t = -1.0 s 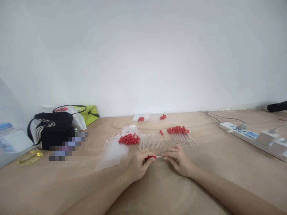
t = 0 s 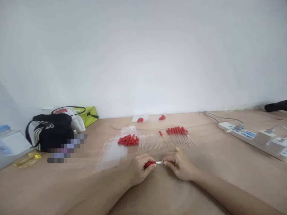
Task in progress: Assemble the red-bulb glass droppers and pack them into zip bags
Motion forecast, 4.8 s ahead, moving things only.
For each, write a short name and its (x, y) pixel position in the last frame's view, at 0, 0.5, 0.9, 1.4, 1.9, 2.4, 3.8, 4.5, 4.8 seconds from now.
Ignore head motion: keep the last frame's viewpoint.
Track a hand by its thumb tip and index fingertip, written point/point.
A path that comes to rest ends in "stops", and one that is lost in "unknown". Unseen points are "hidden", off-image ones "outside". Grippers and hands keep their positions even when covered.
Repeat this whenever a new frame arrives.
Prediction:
red rubber bulb: (151, 164) (150, 166) (151, 165) (172, 138) hidden hidden hidden hidden hidden
clear glass dropper tube: hidden hidden hidden hidden hidden hidden (160, 140) (163, 151) (160, 154)
left hand: (155, 164)/(155, 166) (155, 166)/(156, 169) (156, 171)/(155, 171) (152, 161)/(153, 151) (152, 163)/(154, 158) (153, 164)/(155, 161) (136, 126)/(135, 124) (150, 156)/(153, 156) (151, 156)/(153, 157)
right hand: (165, 162)/(165, 168) (162, 163)/(162, 170) (161, 164)/(160, 168) (167, 137)/(169, 144) (166, 136)/(170, 138) (167, 139)/(169, 142) (160, 136)/(163, 141) (169, 155)/(163, 155) (165, 157)/(160, 157)

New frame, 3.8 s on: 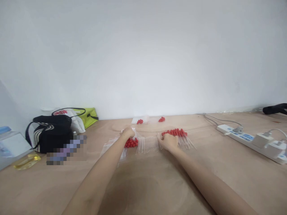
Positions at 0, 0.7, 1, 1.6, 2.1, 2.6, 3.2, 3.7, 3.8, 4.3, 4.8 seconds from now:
red rubber bulb: hidden (148, 156) (149, 157) (150, 162) (149, 166) (151, 164) (171, 136) hidden hidden hidden hidden
clear glass dropper tube: (159, 142) (162, 154) (159, 157) (157, 161) (158, 165) (157, 165) hidden hidden hidden hidden hidden
clear glass dropper tube: hidden hidden hidden hidden hidden hidden hidden hidden hidden (163, 144) (177, 143)
left hand: (136, 128)/(135, 125) (150, 158)/(152, 159) (150, 159)/(153, 160) (152, 162)/(154, 166) (153, 167)/(154, 170) (152, 165)/(153, 167) (149, 164)/(151, 163) (149, 162)/(149, 163) (144, 156)/(143, 159) (137, 132)/(135, 130) (141, 128)/(140, 128)
right hand: (160, 138)/(163, 143) (168, 158)/(162, 158) (165, 160)/(159, 160) (168, 161)/(157, 160) (163, 165)/(158, 168) (161, 166)/(161, 170) (169, 137)/(170, 137) (163, 140)/(164, 141) (161, 140)/(163, 142) (165, 141)/(167, 144) (179, 145)/(179, 149)

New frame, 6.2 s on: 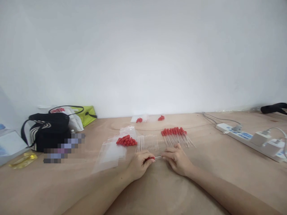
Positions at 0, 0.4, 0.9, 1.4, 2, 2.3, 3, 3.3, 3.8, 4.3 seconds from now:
red rubber bulb: (152, 158) (150, 160) (150, 158) (174, 133) hidden hidden hidden hidden hidden hidden
red rubber bulb: hidden hidden hidden hidden hidden hidden hidden (127, 129) (148, 156) (149, 154)
clear glass dropper tube: hidden hidden hidden hidden hidden (157, 140) (169, 144) (170, 145) (162, 149) (159, 155)
left hand: (153, 158)/(155, 162) (154, 161)/(155, 164) (151, 161)/(155, 156) (149, 162)/(152, 159) (150, 162)/(153, 162) (127, 135)/(126, 134) (130, 131)/(129, 130) (128, 127)/(128, 127) (153, 158)/(148, 156) (152, 157)/(152, 155)
right hand: (165, 156)/(161, 160) (162, 158)/(160, 163) (162, 161)/(163, 165) (174, 134)/(172, 133) (158, 138)/(161, 142) (159, 139)/(162, 143) (170, 144)/(172, 148) (171, 145)/(172, 147) (166, 153)/(163, 153) (163, 158)/(159, 159)

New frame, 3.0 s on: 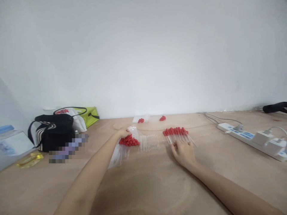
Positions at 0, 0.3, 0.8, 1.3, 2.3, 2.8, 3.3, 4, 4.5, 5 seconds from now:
red rubber bulb: hidden (129, 129) (150, 155) (151, 154) (152, 160) (152, 163) (151, 162) (177, 132) hidden hidden
clear glass dropper tube: (171, 143) (172, 145) (164, 149) (161, 154) (161, 159) (160, 161) (159, 163) hidden hidden hidden
left hand: (132, 131)/(131, 130) (130, 127)/(130, 127) (156, 157)/(151, 155) (154, 156)/(154, 154) (156, 161)/(156, 162) (157, 164)/(159, 166) (156, 167)/(156, 163) (155, 167)/(156, 163) (156, 167)/(158, 164) (130, 135)/(129, 135)
right hand: (172, 144)/(174, 148) (173, 144)/(174, 146) (168, 152)/(165, 153) (165, 157)/(161, 158) (166, 159)/(163, 163) (162, 161)/(163, 167) (164, 165)/(165, 168) (176, 134)/(177, 134) (158, 139)/(160, 143) (158, 137)/(160, 143)

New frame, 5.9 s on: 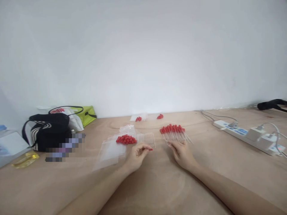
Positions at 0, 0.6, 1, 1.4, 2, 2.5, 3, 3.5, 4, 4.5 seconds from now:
red rubber bulb: (149, 149) (151, 152) (150, 154) (150, 158) (149, 158) (173, 128) hidden hidden hidden hidden
clear glass dropper tube: (170, 144) (160, 152) (160, 154) (159, 156) (157, 157) hidden hidden hidden hidden hidden
clear glass dropper tube: hidden hidden hidden hidden hidden hidden hidden hidden (154, 138) (168, 143)
left hand: (151, 150)/(150, 148) (151, 150)/(153, 153) (155, 155)/(155, 154) (154, 159)/(155, 160) (153, 160)/(153, 161) (152, 162)/(153, 160) (152, 163)/(153, 160) (152, 162)/(153, 161) (116, 138)/(117, 138) (119, 138)/(118, 140)
right hand: (171, 146)/(167, 144) (164, 155)/(161, 157) (163, 156)/(159, 157) (164, 156)/(160, 159) (160, 157)/(158, 159) (173, 132)/(172, 130) (165, 135)/(166, 133) (155, 138)/(157, 141) (156, 136)/(157, 139) (170, 145)/(172, 149)

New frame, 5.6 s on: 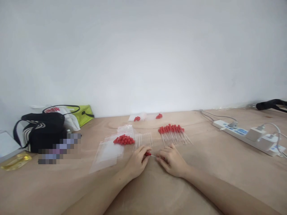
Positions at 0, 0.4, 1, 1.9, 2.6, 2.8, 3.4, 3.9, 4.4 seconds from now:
red rubber bulb: (148, 154) (149, 154) (148, 156) (146, 161) (171, 137) (169, 129) hidden hidden hidden
clear glass dropper tube: (156, 156) (160, 150) (157, 156) (155, 159) hidden hidden hidden hidden hidden
red rubber bulb: hidden hidden hidden hidden hidden hidden hidden (121, 140) (128, 138)
clear glass dropper tube: hidden hidden hidden hidden hidden hidden hidden (151, 139) (160, 139)
left hand: (148, 156)/(153, 153) (149, 155)/(151, 156) (149, 156)/(151, 160) (151, 161)/(150, 164) (149, 157)/(149, 141) (149, 158)/(150, 142) (128, 139)/(129, 138) (124, 139)/(125, 140) (127, 139)/(127, 139)
right hand: (159, 158)/(157, 160) (165, 150)/(163, 154) (161, 156)/(158, 161) (160, 160)/(158, 164) (171, 139)/(169, 137) (168, 132)/(169, 131) (155, 138)/(156, 140) (152, 139)/(154, 141) (163, 142)/(161, 142)

